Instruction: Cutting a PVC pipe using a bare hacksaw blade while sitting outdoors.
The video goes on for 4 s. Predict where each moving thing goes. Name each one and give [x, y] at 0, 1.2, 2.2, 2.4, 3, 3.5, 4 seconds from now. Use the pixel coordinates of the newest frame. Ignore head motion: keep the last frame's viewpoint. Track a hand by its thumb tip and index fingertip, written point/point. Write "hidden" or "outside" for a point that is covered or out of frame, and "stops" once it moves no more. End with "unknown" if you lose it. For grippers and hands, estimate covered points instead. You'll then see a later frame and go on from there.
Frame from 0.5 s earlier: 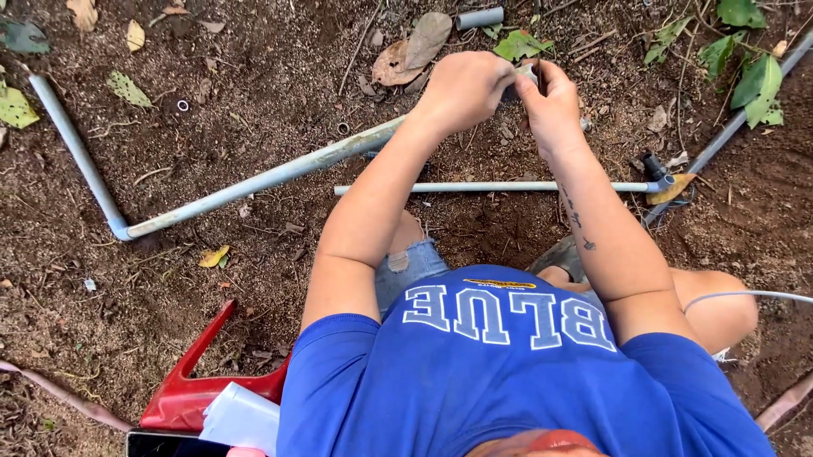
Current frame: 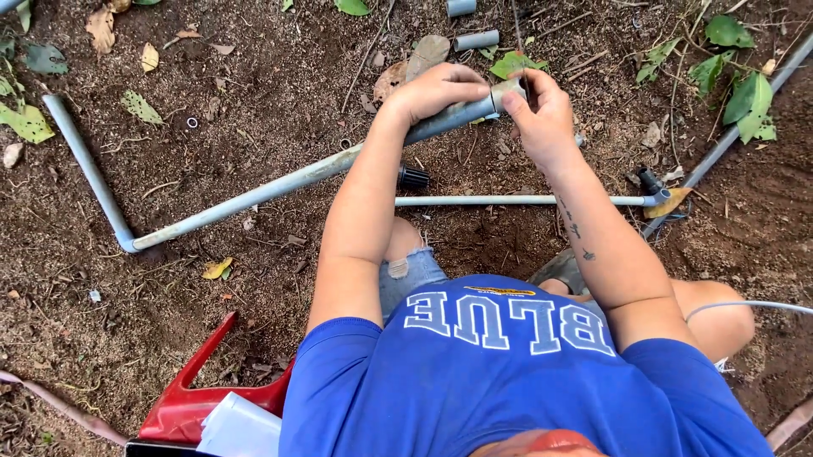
long gray PVC pipe with blue elbow: [305, 176] [300, 162] [294, 161] [307, 167] stops
bare hacksaw blade: [525, 83] [539, 64] [505, 105] [508, 91] [500, 104] [507, 104] [504, 97]
left hand: [488, 92]/[490, 94] [474, 73]/[480, 62] [456, 71]/[459, 64] [476, 86]/[488, 85] [464, 74]/[468, 71] [469, 85]/[477, 81] [473, 87]/[478, 78]
right hand: [502, 91]/[506, 80] [531, 134]/[518, 127] [526, 158]/[513, 168] [517, 128]/[510, 147] [521, 157]/[511, 175] [531, 164]/[522, 182] [521, 149]/[515, 169]

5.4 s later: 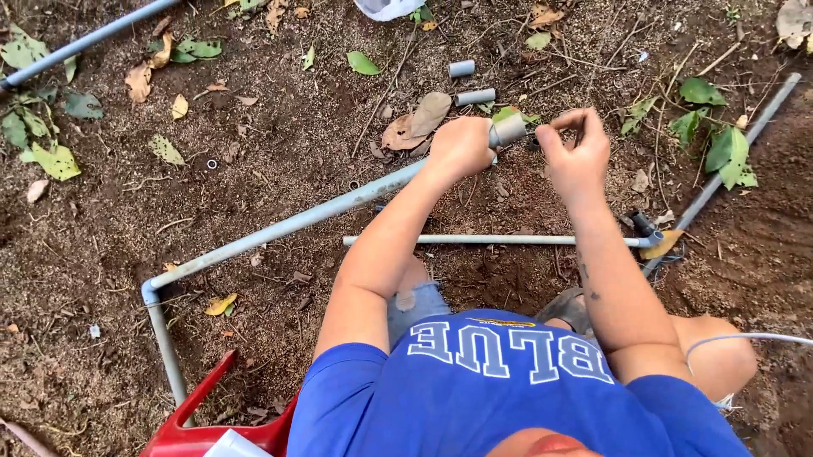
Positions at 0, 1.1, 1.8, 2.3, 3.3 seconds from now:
long gray PVC pipe with blue elbow: [318, 213] [353, 210] [317, 195] [316, 203] [241, 356]
bare hacksaw blade: [589, 83] [614, 62] [529, 101] [579, 112] [551, 143]
left hand: [480, 154]/[482, 148] [510, 165]/[512, 151] [467, 133]/[459, 121] [474, 142]/[453, 132] [289, 394]/[278, 347]
right hand: [543, 131]/[558, 126] [562, 107]/[565, 110] [558, 201]/[553, 197] [599, 216]/[598, 206] [585, 206]/[576, 204]

